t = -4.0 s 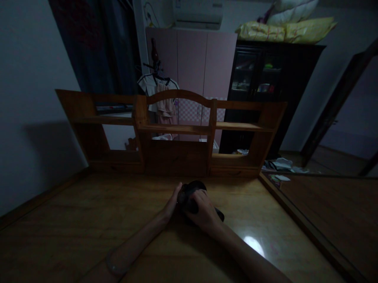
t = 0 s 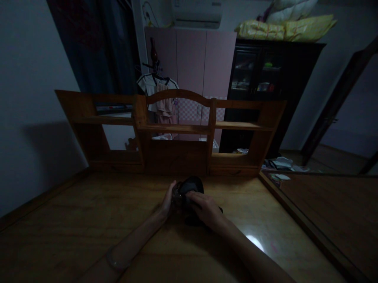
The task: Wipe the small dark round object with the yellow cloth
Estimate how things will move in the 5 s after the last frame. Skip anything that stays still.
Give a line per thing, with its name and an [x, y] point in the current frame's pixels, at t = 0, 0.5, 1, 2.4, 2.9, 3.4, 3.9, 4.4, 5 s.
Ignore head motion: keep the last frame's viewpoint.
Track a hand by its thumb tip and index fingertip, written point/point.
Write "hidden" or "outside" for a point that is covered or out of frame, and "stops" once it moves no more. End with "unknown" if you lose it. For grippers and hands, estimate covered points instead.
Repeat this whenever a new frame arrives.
small dark round glossy object: [179, 195] hidden hidden [184, 194] [188, 194] stops
yellow cloth with dark backing: [196, 202] [194, 205] [194, 204] [195, 214] stops
right hand: [191, 205]/[184, 198] [189, 204]/[191, 202] [185, 213]/[188, 205] [190, 203]/[190, 197] [193, 195]/[191, 197] [200, 188]/[194, 189] [193, 194]/[193, 193] [193, 196]/[193, 192] [190, 200]/[194, 193]

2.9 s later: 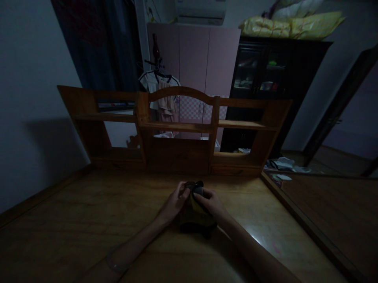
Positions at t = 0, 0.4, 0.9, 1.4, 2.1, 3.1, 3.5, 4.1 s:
left hand: [190, 190]/[191, 186] [196, 195]/[191, 179] [195, 197]/[190, 179] [187, 185]/[187, 180] unknown
right hand: [195, 194]/[193, 196] [202, 187]/[196, 188] [196, 193]/[195, 191] [195, 195]/[195, 191] [192, 199]/[196, 192] [194, 194]/[194, 196] [199, 188]/[196, 193] [191, 204]/[191, 194]

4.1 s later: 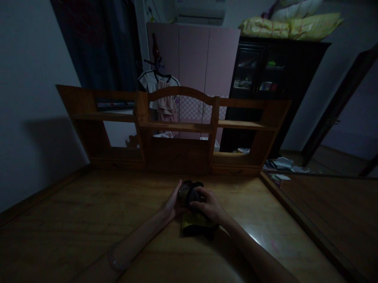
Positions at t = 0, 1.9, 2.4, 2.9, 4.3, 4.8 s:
small dark round glossy object: [185, 193] [191, 197] [192, 199] [188, 195] [182, 195] [185, 192]
yellow cloth with dark backing: [197, 215] [202, 222] [202, 222] [202, 223] [198, 224] [197, 224]
left hand: [182, 182]/[195, 189] [185, 186]/[197, 198] [192, 192]/[197, 190] [184, 183]/[195, 191] [181, 182]/[191, 188] unknown
right hand: [191, 203]/[190, 194] [197, 191]/[198, 192] [196, 190]/[195, 196] [191, 200]/[192, 193] [186, 210]/[186, 202] [186, 212]/[188, 205]

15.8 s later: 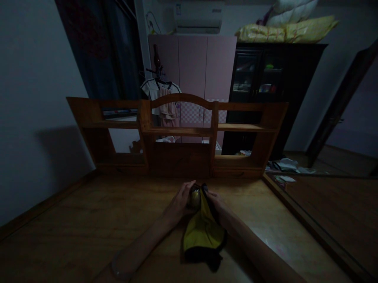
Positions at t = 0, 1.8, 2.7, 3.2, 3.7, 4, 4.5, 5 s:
small dark round glossy object: [195, 197] [195, 197] [189, 190] [193, 194] [198, 194] stops
yellow cloth with dark backing: [204, 229] [204, 232] [207, 194] [209, 198] [212, 202] [213, 206] stops
left hand: [196, 208]/[196, 182] [199, 210]/[197, 181] [198, 200]/[188, 179] [199, 207]/[193, 182] [205, 210]/[195, 184] [197, 211]/[194, 184] stops
right hand: [204, 191]/[199, 193] [204, 192]/[200, 194] [210, 185]/[204, 180] [201, 205]/[199, 193] unknown

